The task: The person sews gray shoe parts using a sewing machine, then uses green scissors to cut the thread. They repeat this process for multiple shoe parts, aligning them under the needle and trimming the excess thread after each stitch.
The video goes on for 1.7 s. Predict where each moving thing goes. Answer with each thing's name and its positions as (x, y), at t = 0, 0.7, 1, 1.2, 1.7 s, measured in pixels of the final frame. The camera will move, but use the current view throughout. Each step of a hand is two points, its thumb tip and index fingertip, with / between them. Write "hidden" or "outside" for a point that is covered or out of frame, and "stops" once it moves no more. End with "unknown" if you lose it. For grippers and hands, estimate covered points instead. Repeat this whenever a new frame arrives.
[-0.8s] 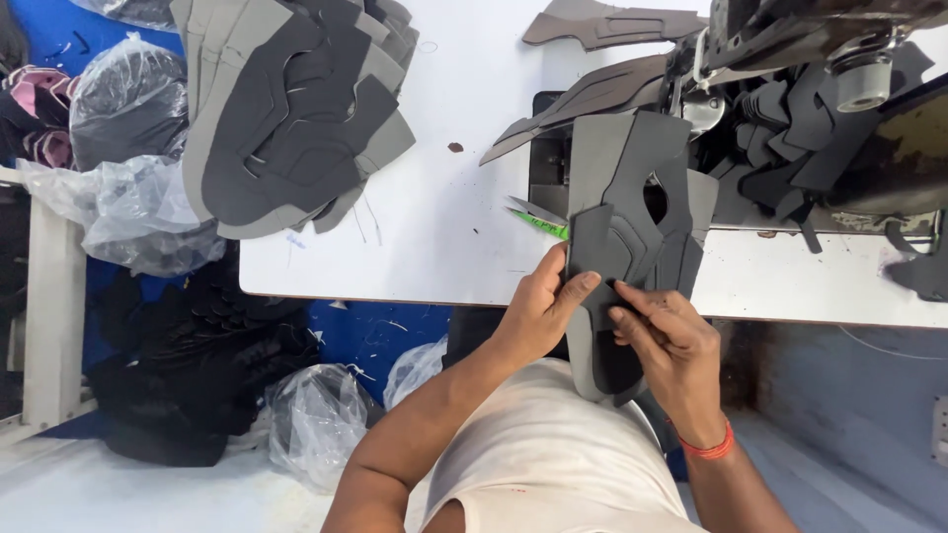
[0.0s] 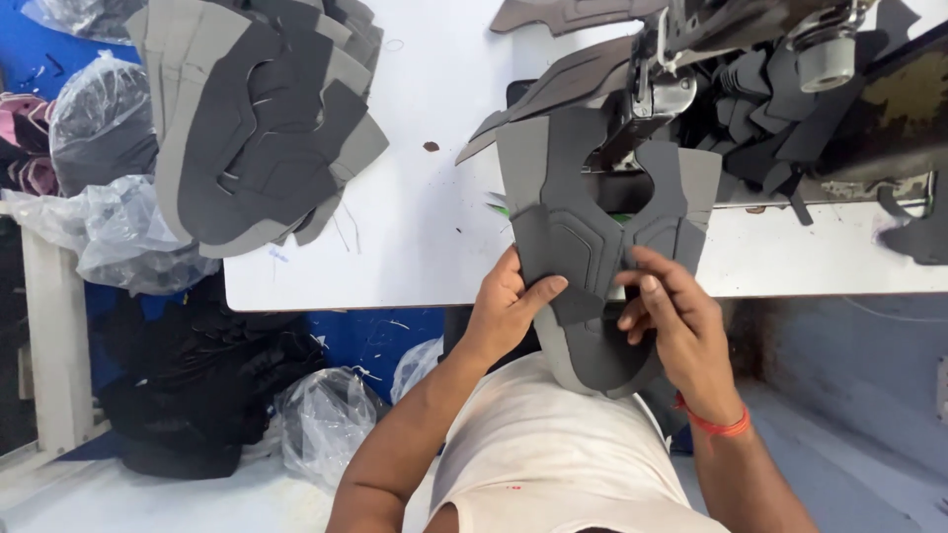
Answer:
left hand: (560, 282)/(556, 246) (565, 284)/(552, 251) (568, 288)/(553, 252) (569, 290)/(553, 252) (579, 307)/(575, 275)
right hand: (653, 281)/(642, 253) (617, 302)/(616, 266) (610, 307)/(615, 268) (608, 310)/(614, 270) (617, 317)/(632, 275)

